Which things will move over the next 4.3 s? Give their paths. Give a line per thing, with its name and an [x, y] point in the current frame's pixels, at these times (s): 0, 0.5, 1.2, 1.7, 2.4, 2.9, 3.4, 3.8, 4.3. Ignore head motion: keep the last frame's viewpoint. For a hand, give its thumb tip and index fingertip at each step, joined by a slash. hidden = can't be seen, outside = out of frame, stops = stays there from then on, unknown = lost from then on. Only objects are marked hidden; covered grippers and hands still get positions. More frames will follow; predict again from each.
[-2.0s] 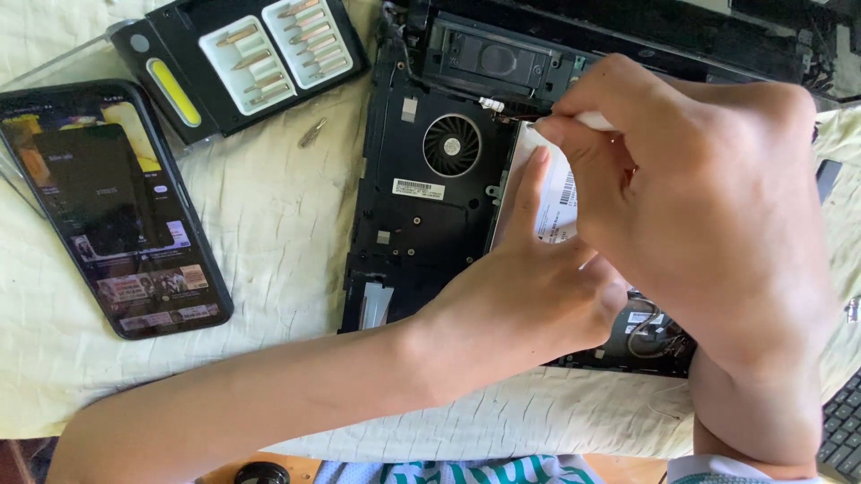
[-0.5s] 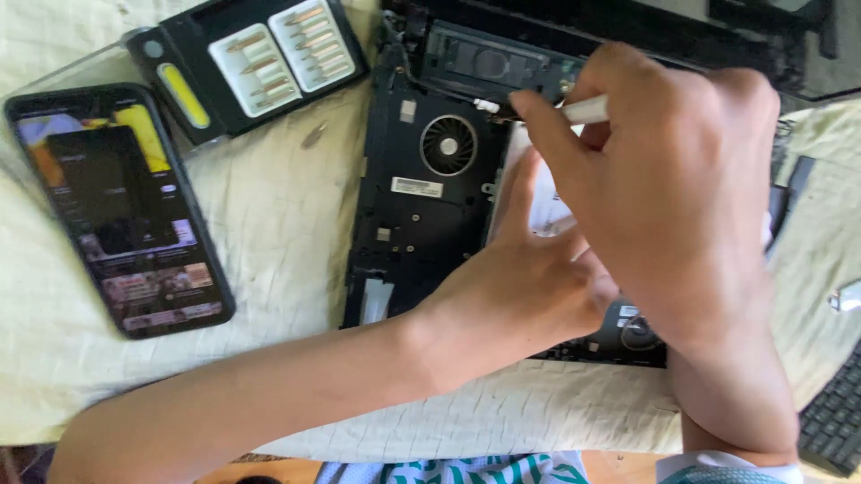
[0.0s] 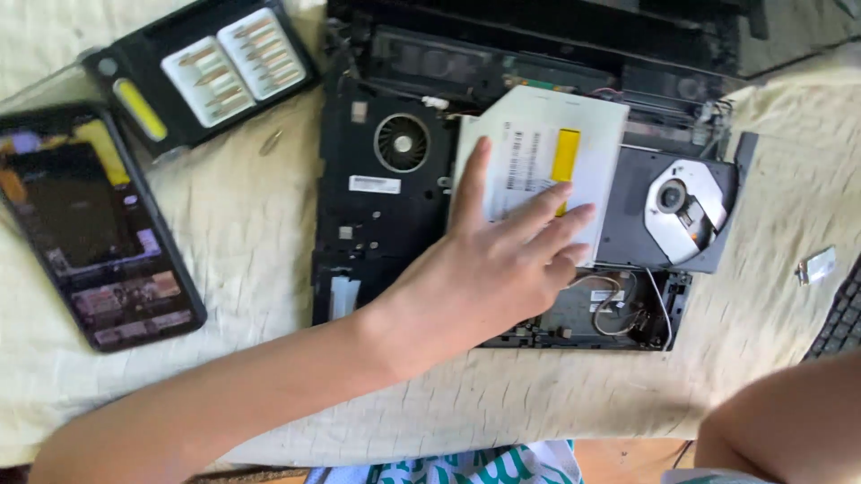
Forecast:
white precision screwdriver: [713, 153] [849, 190] [769, 156] [751, 160] [736, 168] [723, 173] [733, 176] [732, 181] [713, 180]
silver optical drive with black tray: [599, 188] [635, 199] [588, 200] [577, 202] stops
left hand: [506, 264]/[574, 248] [599, 248]/[665, 225] [661, 261]/[668, 194] [651, 263]/[661, 194] [653, 265]/[663, 195] [657, 264]/[663, 194] stops

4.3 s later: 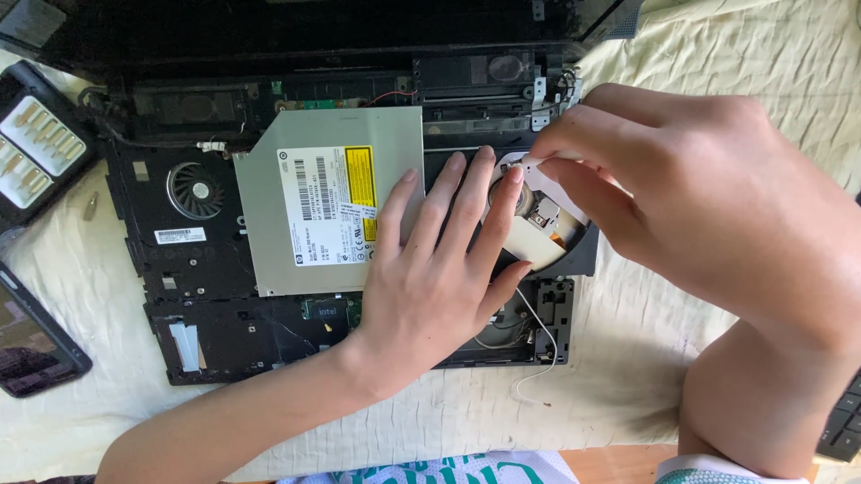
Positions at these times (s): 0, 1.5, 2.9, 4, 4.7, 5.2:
white precision screwdriver: [552, 157] [535, 151] [548, 150] [548, 167] stops
right hand: [554, 156]/[556, 163] [513, 153]/[537, 152] [511, 141]/[553, 144] [553, 159]/[538, 133] [540, 132]/[549, 112] [530, 136]/[541, 98]

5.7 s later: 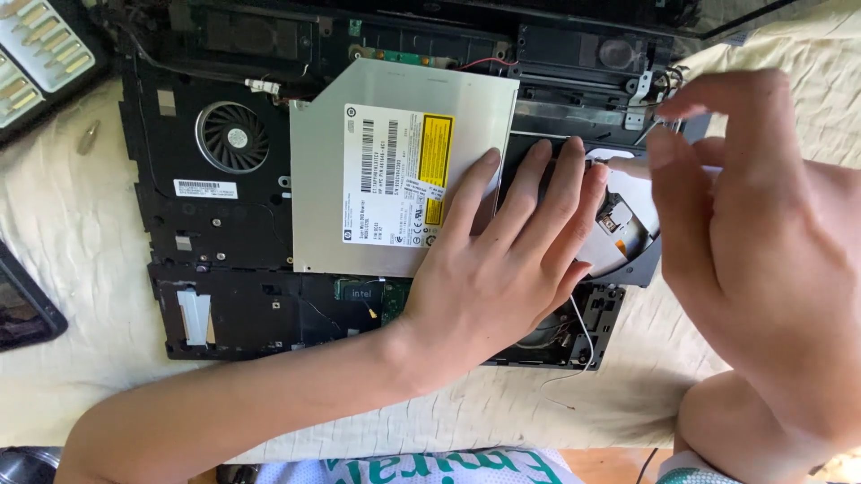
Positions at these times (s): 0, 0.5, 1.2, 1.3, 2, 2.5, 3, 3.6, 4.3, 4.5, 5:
white precision screwdriver: [659, 169] [665, 168] [657, 176] [662, 167] [666, 168] [683, 142] [649, 188] [656, 184] [664, 180] [658, 168] [771, 272]
silver optical drive with black tray: [484, 181] [485, 181] [486, 181] [483, 181] [484, 179] [482, 183] [482, 188] [487, 185] [490, 188] [488, 193] [508, 197]
left hand: [593, 255]/[599, 162] [594, 255]/[601, 165] [595, 257]/[599, 163] [594, 257]/[598, 164] [593, 255]/[601, 165] [596, 251]/[600, 161] [596, 257]/[602, 174] [597, 234]/[582, 192] [600, 250]/[590, 188] [594, 255]/[587, 190] [568, 237]/[568, 229]
right hand: [667, 141]/[677, 115] [668, 129]/[674, 139] [647, 162]/[648, 145] [652, 151]/[650, 139] [634, 153]/[661, 166] [641, 118]/[660, 155] [632, 170]/[634, 164] [653, 141]/[715, 235] [627, 164]/[654, 179] [599, 160]/[654, 162] [707, 256]/[728, 245]

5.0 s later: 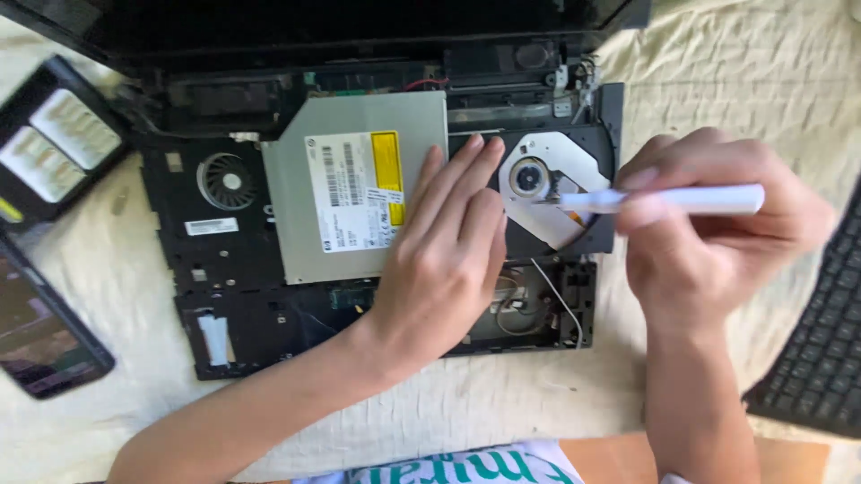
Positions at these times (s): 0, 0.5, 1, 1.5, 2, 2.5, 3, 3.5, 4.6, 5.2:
white precision screwdriver: [659, 200] [594, 186] [590, 186] [585, 192] [526, 198] [552, 204] [548, 203] [538, 199] [549, 217] [542, 207]
left hand: [502, 209]/[502, 202] [506, 197]/[494, 203] [507, 193]/[496, 208] [505, 197]/[503, 197] [500, 197]/[506, 174] [489, 188]/[497, 151] [495, 187]/[491, 135] [497, 189]/[488, 135] [476, 190]/[480, 135] [481, 190]/[480, 138]
right hand: [601, 197]/[625, 187] [576, 153]/[586, 177] [562, 155]/[580, 179] [549, 164]/[582, 178] [527, 195]/[536, 189] [532, 199]/[549, 190] [528, 203]/[559, 183] [520, 201]/[545, 167] [544, 224]/[548, 193] [519, 217]/[529, 170]

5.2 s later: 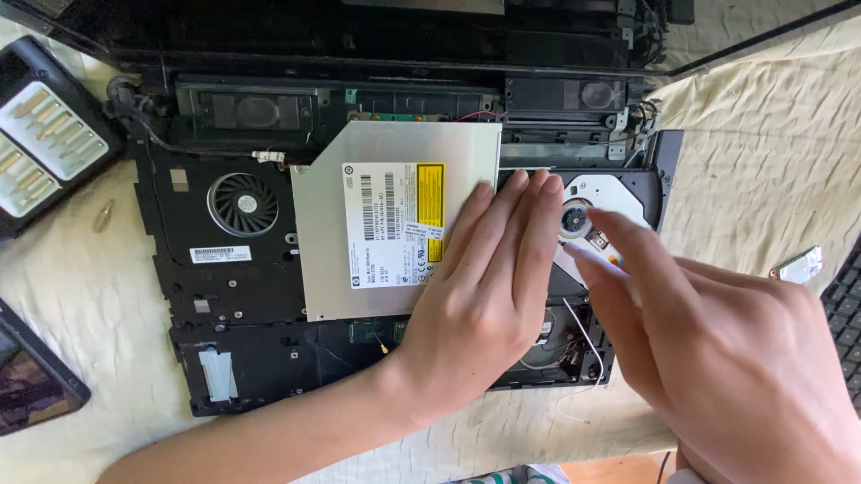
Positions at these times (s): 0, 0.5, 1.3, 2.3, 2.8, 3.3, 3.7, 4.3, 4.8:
white precision screwdriver: [608, 269] [619, 265] [622, 266] [619, 263] [598, 254] [588, 254] [607, 270] [611, 262] [614, 255]
left hand: [535, 237]/[552, 192] [538, 238]/[554, 188] [542, 235]/[556, 190] [547, 237]/[559, 190] [555, 240]/[563, 192] [552, 240]/[562, 193] [549, 240]/[561, 190] [559, 233]/[571, 186] [553, 234]/[569, 188]
right hand: [582, 276]/[594, 226] [594, 255]/[604, 195] [609, 262]/[621, 206] [597, 253]/[618, 233] [578, 249]/[625, 295] [587, 267]/[593, 268] [594, 258]/[595, 264] [598, 266]/[603, 262] [603, 254]/[598, 251]

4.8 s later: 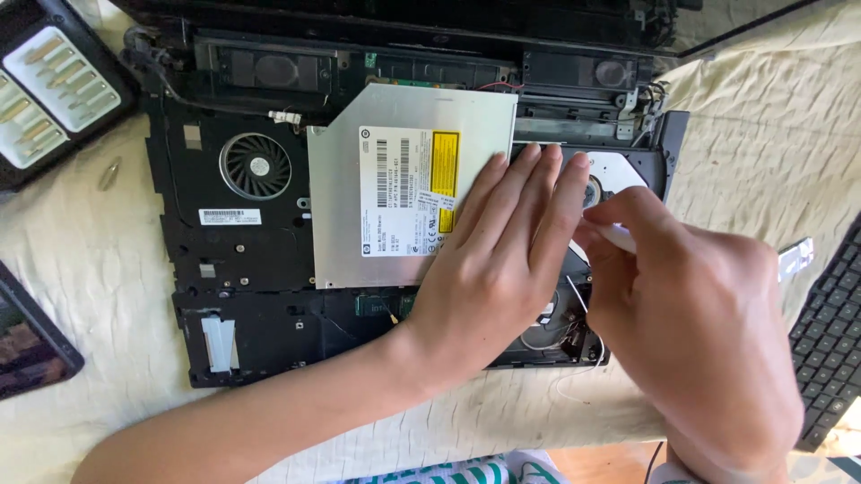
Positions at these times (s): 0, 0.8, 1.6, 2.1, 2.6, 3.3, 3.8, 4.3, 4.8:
white precision screwdriver: [616, 235] outside [842, 195] [754, 257] [711, 246] [705, 237] [727, 251] [709, 242] [719, 248]
silver optical drive with black tray: [495, 194] [536, 213] [530, 201] [548, 204] [524, 194] [518, 187] stops
left hand: [558, 213]/[578, 163] [490, 327]/[536, 113] [437, 302]/[531, 137] [561, 378]/[651, 239] [557, 362]/[643, 241] [551, 342]/[642, 237] stops
right hand: [605, 234]/[600, 231] outside [848, 178]/[787, 177] [746, 239]/[731, 249] [702, 233]/[694, 240] [696, 225]/[695, 229] [727, 240]/[719, 239] [705, 233]/[702, 233] [719, 235]/[713, 238]

